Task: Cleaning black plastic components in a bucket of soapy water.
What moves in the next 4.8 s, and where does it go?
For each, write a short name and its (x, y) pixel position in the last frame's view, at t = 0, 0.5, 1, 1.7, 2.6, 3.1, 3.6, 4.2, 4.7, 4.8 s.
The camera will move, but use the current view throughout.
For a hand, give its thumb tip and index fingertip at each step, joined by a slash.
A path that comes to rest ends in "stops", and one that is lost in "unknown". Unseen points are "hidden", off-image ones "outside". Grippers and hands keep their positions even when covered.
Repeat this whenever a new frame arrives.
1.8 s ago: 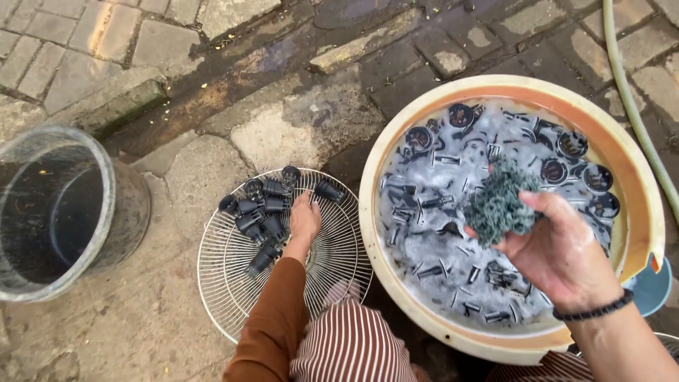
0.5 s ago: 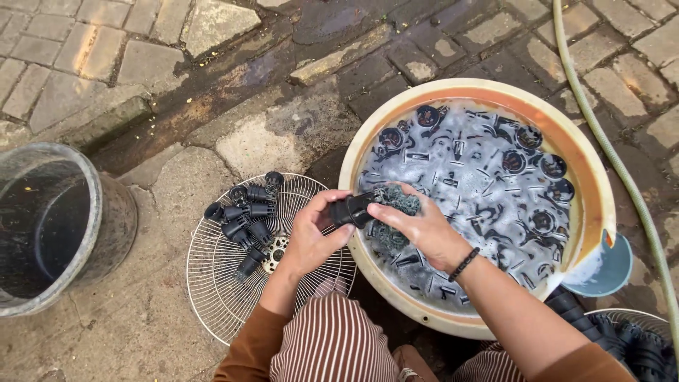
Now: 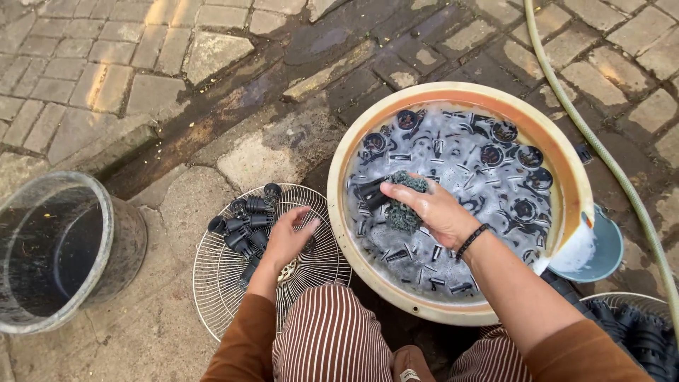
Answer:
green scouring pad: (406, 202) (462, 177) (471, 187) (484, 200) (478, 159) (467, 165) (501, 166) (495, 188) (481, 183) (466, 177)
black plastic net cup: (372, 194) (398, 158) (429, 196) (454, 190) (439, 170) (434, 185) (427, 173) (436, 182) (441, 182) (429, 181)
black plastic net cup: (308, 240) (290, 203) stops
left hand: (320, 227)/(305, 205) (415, 173)/(418, 169) (456, 198)/(450, 198) (465, 219)/(465, 204) (424, 178)/(427, 183) (423, 176)/(436, 179) (446, 180)/(443, 171) (449, 199)/(449, 142) (454, 201)/(457, 157) (450, 190)/(441, 148)
right hand: (389, 190)/(405, 178) (501, 136)/(445, 159) (458, 175)/(456, 164) (475, 158)/(464, 159) (459, 147)/(473, 142) (494, 144)/(487, 149) (528, 128)/(506, 138) (489, 178)/(477, 146) (467, 172)/(489, 166) (452, 198)/(467, 161)

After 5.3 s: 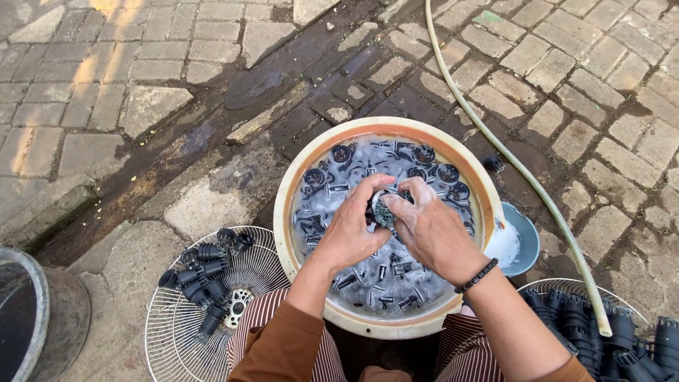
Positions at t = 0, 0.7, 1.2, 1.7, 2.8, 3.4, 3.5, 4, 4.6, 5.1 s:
green scouring pad: (388, 207) (384, 219) (410, 211) (429, 200) (392, 186) (392, 183) (391, 185) (396, 182) hidden hidden
black plastic net cup: (210, 322) (210, 322) (210, 322) (210, 322) (210, 322) (209, 305) (208, 299) (268, 218) (390, 194) (396, 192)
left hand: (384, 227)/(388, 177) (367, 201)/(380, 189) (390, 222)/(393, 176) (384, 223)/(385, 179) (238, 291)/(235, 281) (245, 297)/(227, 283) (247, 292)/(232, 283) (263, 221)/(261, 216) (391, 205)/(394, 192) (390, 209)/(399, 198)
right hand: (398, 219)/(387, 201) (378, 232)/(375, 206) (403, 210)/(395, 194) (441, 181)/(424, 179) (408, 158)/(387, 155) (412, 154)/(393, 157) (410, 154)/(391, 156) (422, 152)/(390, 146) (387, 165)/(396, 163) (424, 146)/(423, 163)

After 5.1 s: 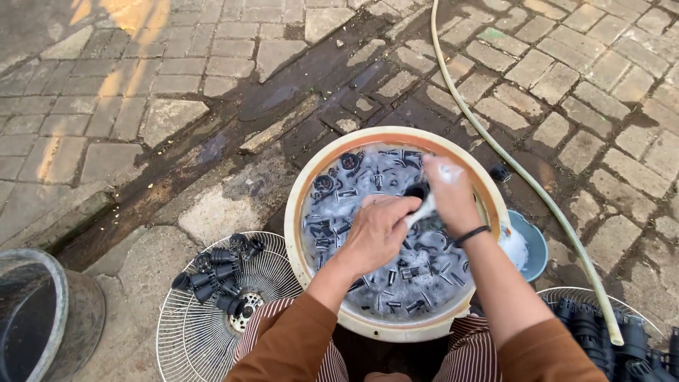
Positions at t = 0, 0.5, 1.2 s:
green scouring pad: hidden (433, 215) (417, 172)
left hand: (403, 216)/(412, 205) (401, 223)/(412, 208) (393, 202)/(397, 204)
right hand: (436, 155)/(434, 172) (418, 181)/(407, 185) (435, 161)/(435, 161)

